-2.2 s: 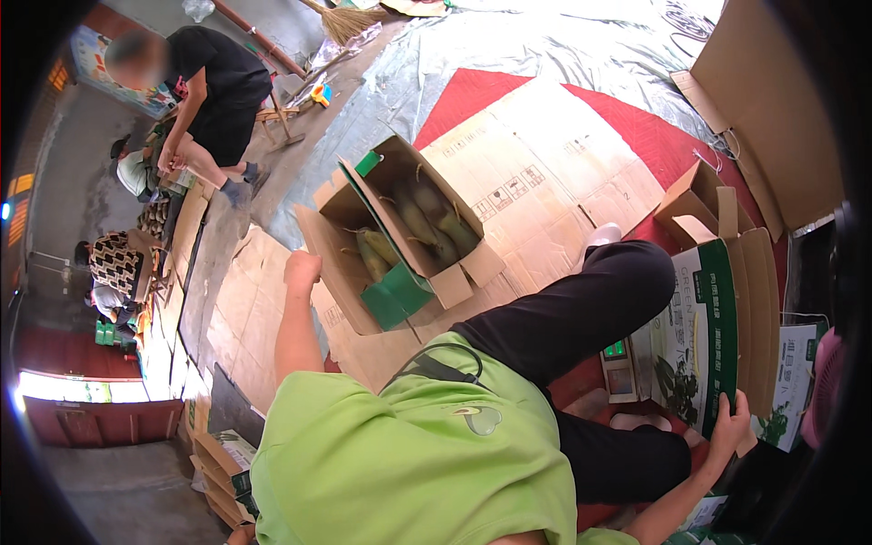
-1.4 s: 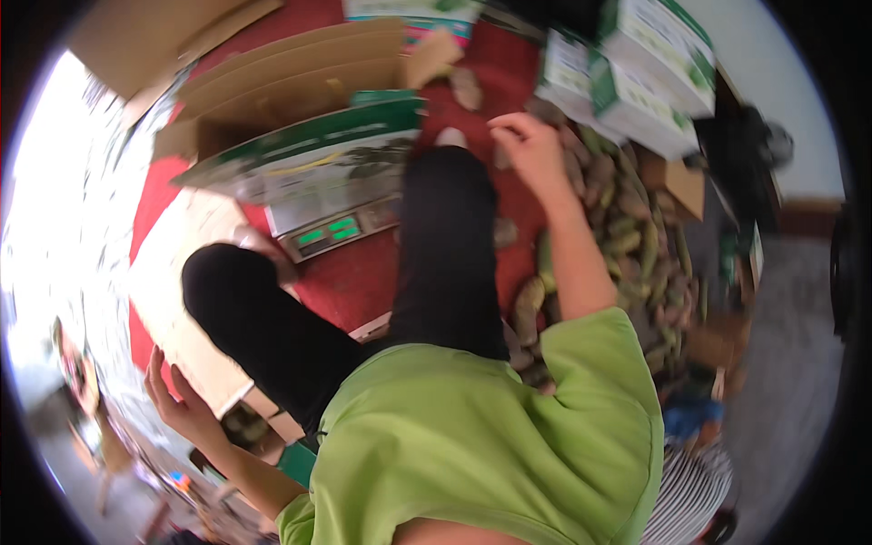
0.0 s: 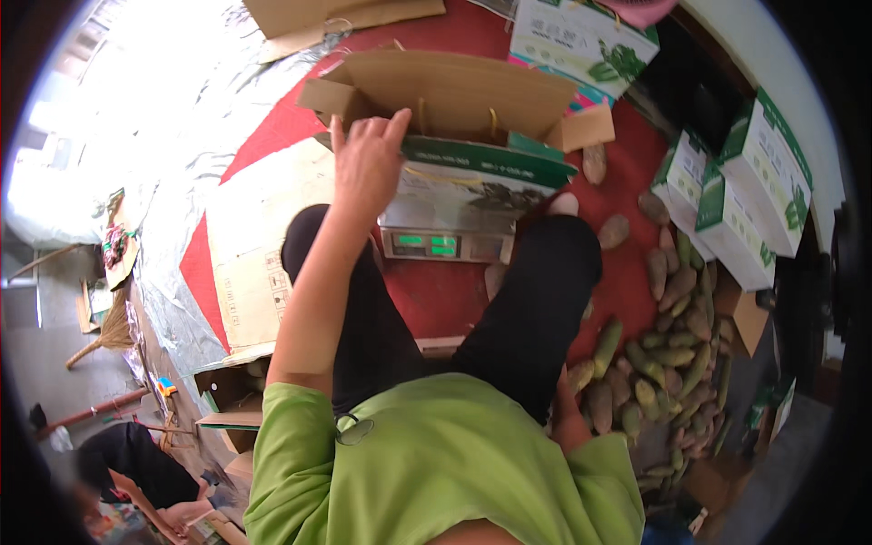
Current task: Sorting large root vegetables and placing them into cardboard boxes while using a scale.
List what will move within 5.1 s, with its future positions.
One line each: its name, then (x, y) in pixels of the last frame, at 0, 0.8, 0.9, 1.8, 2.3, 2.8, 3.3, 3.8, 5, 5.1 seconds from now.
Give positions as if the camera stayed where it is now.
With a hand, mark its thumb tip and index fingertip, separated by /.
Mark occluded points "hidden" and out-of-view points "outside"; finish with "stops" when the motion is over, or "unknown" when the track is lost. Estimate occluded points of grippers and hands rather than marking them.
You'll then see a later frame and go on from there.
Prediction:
green and white cardboard box with yellow handles: (456, 147) (454, 122) (458, 126) (467, 138) (462, 144) (469, 153) (446, 155) (444, 157) (471, 149) (475, 150)
smooth green radish with thin root: (606, 347) (606, 347) (606, 347) (607, 341) (605, 339) (658, 283) (556, 53) (416, 173) hidden hidden
left hand: (395, 153)/(405, 111) (381, 157)/(392, 145) (382, 156)/(384, 146) (373, 162)/(374, 147) (366, 172)/(368, 163) (398, 202)/(421, 184) (412, 203)/(426, 189) (432, 210)/(431, 201) (397, 200)/(417, 185) (398, 200)/(420, 184)
right hand: (535, 361)/(531, 359) (523, 370)/(522, 370) (539, 375)/(537, 375) (592, 359)/(609, 359) (592, 354)/(610, 355) (643, 292)/(662, 284) (558, 83)/(555, 36) (439, 190)/(433, 165) (606, 289)/(609, 288) (588, 312)/(591, 317)

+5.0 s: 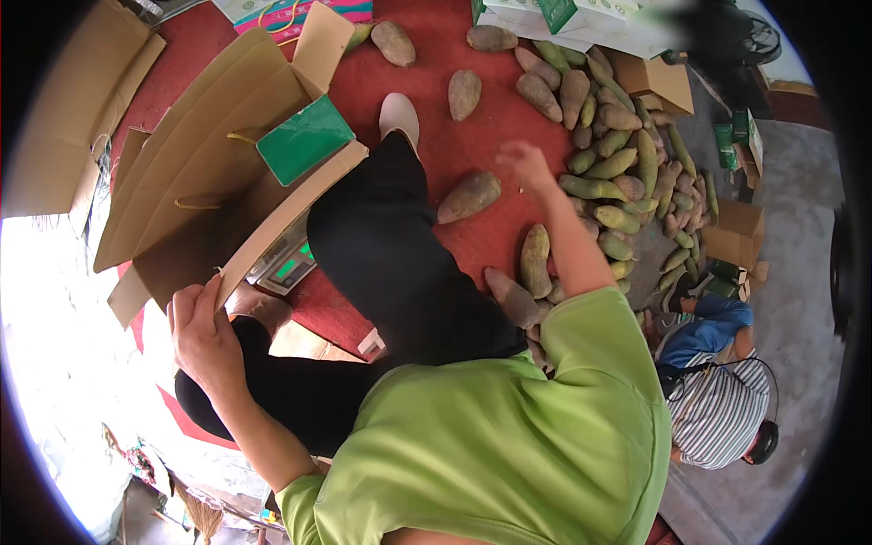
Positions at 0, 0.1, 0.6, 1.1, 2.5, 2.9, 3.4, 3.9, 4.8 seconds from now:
green and white cardboard box with yellow handles: (232, 184) (236, 180) (234, 194) (215, 214) (200, 221) (221, 202) (232, 179) (258, 183) (220, 208)
large brown radish: (469, 198) (469, 198) (492, 186) (504, 167) (216, 239) (239, 216) stops
short brown radish: (465, 94) (465, 94) (465, 94) (465, 94) (465, 94) (465, 94) (465, 94) (465, 94) (481, 100)
left hand: (215, 308)/(215, 279) (216, 307)/(216, 276) (230, 306)/(223, 283) (238, 306)/(227, 285) (243, 299)/(235, 280) (230, 300)/(227, 282) (217, 320)/(217, 287) (231, 323)/(223, 290) (238, 320)/(225, 288)
right hand: (495, 158)/(498, 153) (496, 188)/(503, 188) (482, 188)/(478, 198) (497, 166)/(503, 159) (225, 244)/(206, 227) (167, 25)/outside (487, 172)/(489, 170) (483, 101)/(504, 98) (481, 103)/(490, 90)

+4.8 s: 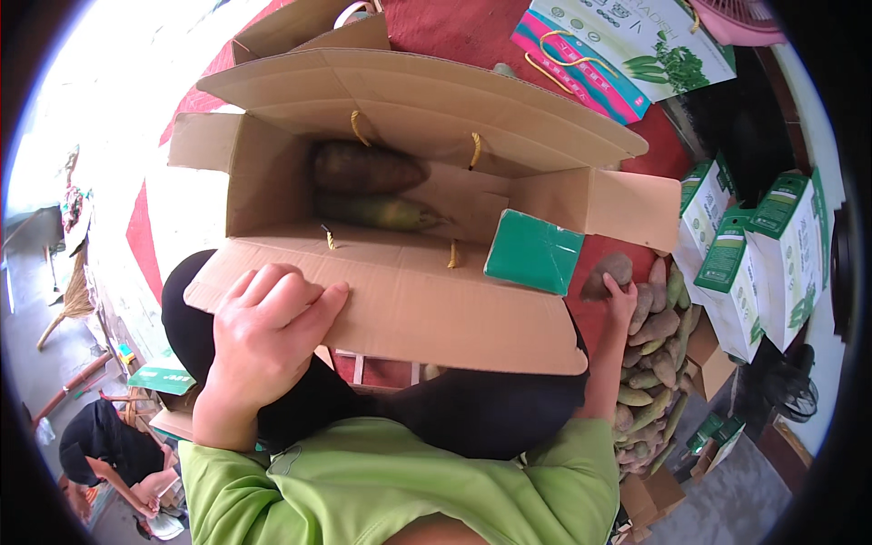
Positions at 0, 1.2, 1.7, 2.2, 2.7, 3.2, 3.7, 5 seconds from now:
green and white cardboard box with yellow handles: (409, 204) (361, 189) (353, 198) (406, 228) (458, 200) (432, 179) (429, 211) (378, 219)
short brown radish: (608, 275) (414, 195) (447, 195) (458, 208) stops
mottled yellow-brown radish: (523, 414) (523, 414) (523, 414) (523, 414) (523, 414) (518, 401) (525, 396) (398, 210)
left hand: (322, 324)/(339, 288) (345, 318)/(357, 291) (344, 314)/(356, 294) (325, 299)/(345, 283) (314, 277)/(341, 261) (289, 279)/(324, 261) (311, 309)/(335, 283) (328, 310)/(349, 292)
right hand: (605, 277)/(617, 271) (443, 219)/(418, 165) (459, 201)/(451, 154) (597, 202)/(622, 103) (557, 379)/(564, 373) (509, 399)/(529, 407) (514, 391)/(535, 399) (426, 236)/(430, 171)

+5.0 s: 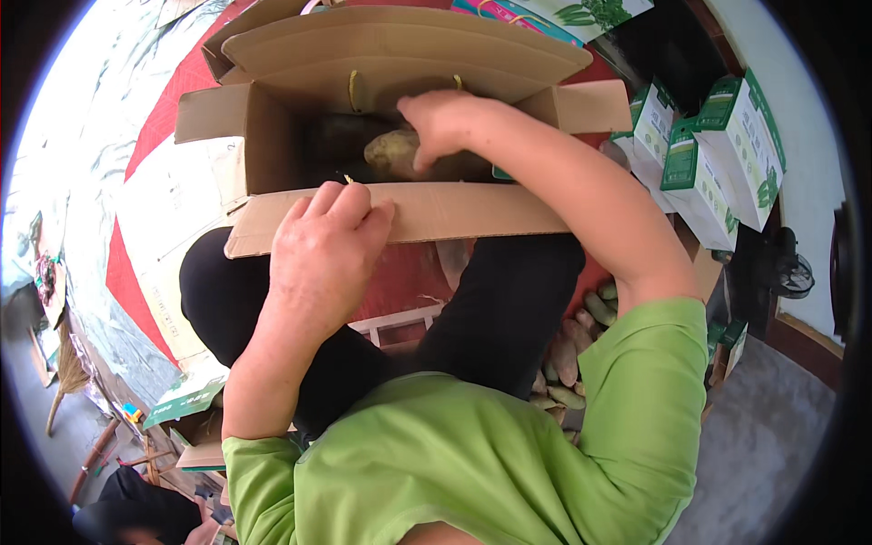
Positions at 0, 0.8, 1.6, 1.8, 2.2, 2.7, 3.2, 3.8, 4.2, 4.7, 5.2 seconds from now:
green and white cardboard box with yellow handles: (402, 136) (442, 123) (445, 132) (433, 135) (414, 129) (400, 130) (402, 132) (444, 137) (420, 117) (430, 113) (427, 106)
purplish tapered radish: (504, 364) (504, 364) (497, 346) (515, 330) (559, 287) (515, 64) (387, 127) (427, 120) stops
mottled yellow-brown radish: (398, 153) hidden (426, 156) stops
left hand: (367, 231)/(384, 207) (349, 202)/(374, 177) (349, 230)/(375, 199) (358, 234)/(377, 203) (367, 243)/(379, 209) (373, 237)/(381, 212) (375, 234)/(383, 218) (352, 214)/(367, 191) (289, 178)/(299, 153) (281, 159)/(283, 125) (278, 160)/(281, 127)
right hand: (426, 171)/(415, 120) (563, 299)/(565, 287) (491, 365)/(511, 354) (491, 367)/(509, 351) (550, 301)/(572, 284) (547, 126)/(561, 32) (411, 129)/(403, 97) (627, 224)/(634, 204) (513, 348)/(517, 344) (497, 371)/(500, 366) (555, 378)/(580, 368)

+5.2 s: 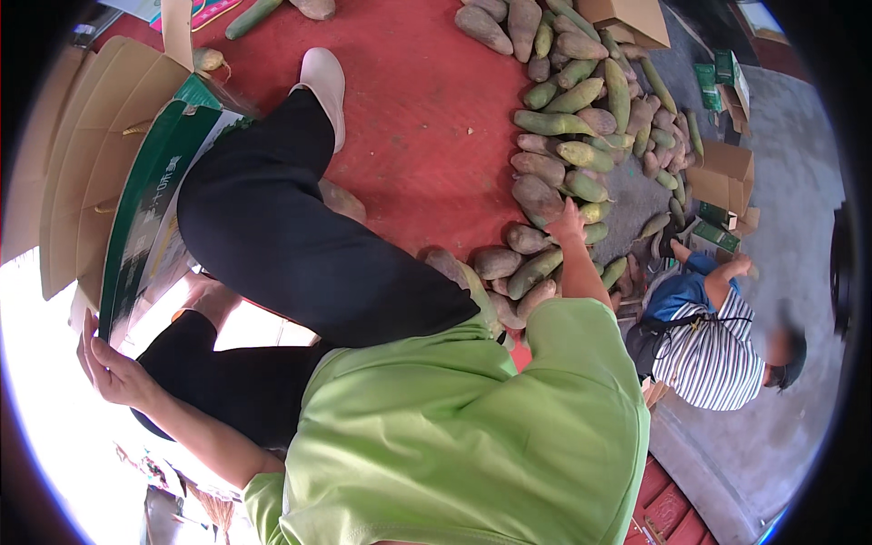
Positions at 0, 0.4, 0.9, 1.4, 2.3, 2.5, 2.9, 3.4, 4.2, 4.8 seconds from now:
green and white cardboard box with yellow handles: (129, 184) (127, 189) (126, 190) (106, 219) (98, 260) (105, 256) (127, 230) (124, 192) (133, 179) (124, 222)
plump brown radish: (538, 202) (494, 216) (463, 239) (471, 194) (100, 240) (137, 250) stops
left hand: (89, 338)/(86, 312) (90, 344)/(87, 315) (98, 345)/(96, 321) (149, 321)/(132, 323) (148, 312)/(127, 306) (141, 310)/(123, 302) (123, 314)/(105, 302) (93, 339)/(83, 324) (90, 329)/(82, 313) (117, 318)/(109, 315)
right hand: (550, 222)/(570, 194) (527, 227)/(542, 218) (476, 261)/(466, 219) (464, 215)/(473, 179) (112, 257)/(85, 214) (81, 265)/(57, 225) (291, 35)/(300, 1) (481, 226)/(481, 215) (549, 262)/(555, 259) (542, 298)/(549, 279)

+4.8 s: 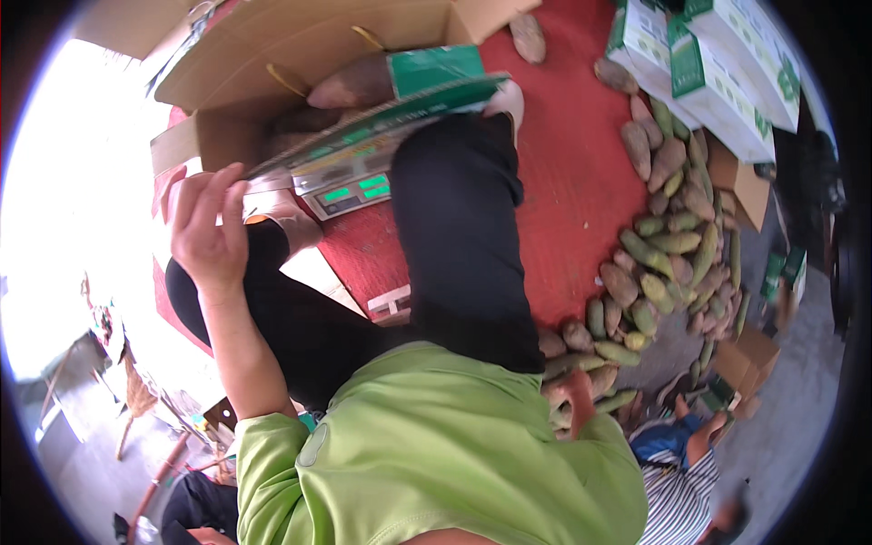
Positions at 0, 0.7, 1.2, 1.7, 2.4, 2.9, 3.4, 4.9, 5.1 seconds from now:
green and white cardboard box with yellow handles: (327, 102) (274, 91) (264, 114) (255, 149) (292, 134) (302, 134) (281, 145) (283, 149) (279, 154)
long tan radish: (557, 395) (586, 324) outside (283, 75) (664, 19) (576, 248) hidden hidden hidden
slender dark green radish: (570, 364) (570, 364) (570, 364) (570, 364) (570, 364) (570, 364) (582, 250) hidden hidden
left hand: (243, 178)/(236, 169) (264, 202)/(241, 179) (257, 186)/(243, 170) (238, 173)/(222, 163) (223, 173)/(215, 159) (223, 165)/(213, 156) (210, 162)/(203, 151) (207, 165)/(199, 158) (200, 165)/(196, 151)
right hand: (558, 391)/(571, 378) (615, 332)/(628, 313) (632, 15)/outside (287, 52)/(307, 21) (764, 90)/(756, 61) (603, 255)/(601, 253) (578, 252)/(574, 266) (570, 251)/(563, 263) (571, 253)/(564, 265)

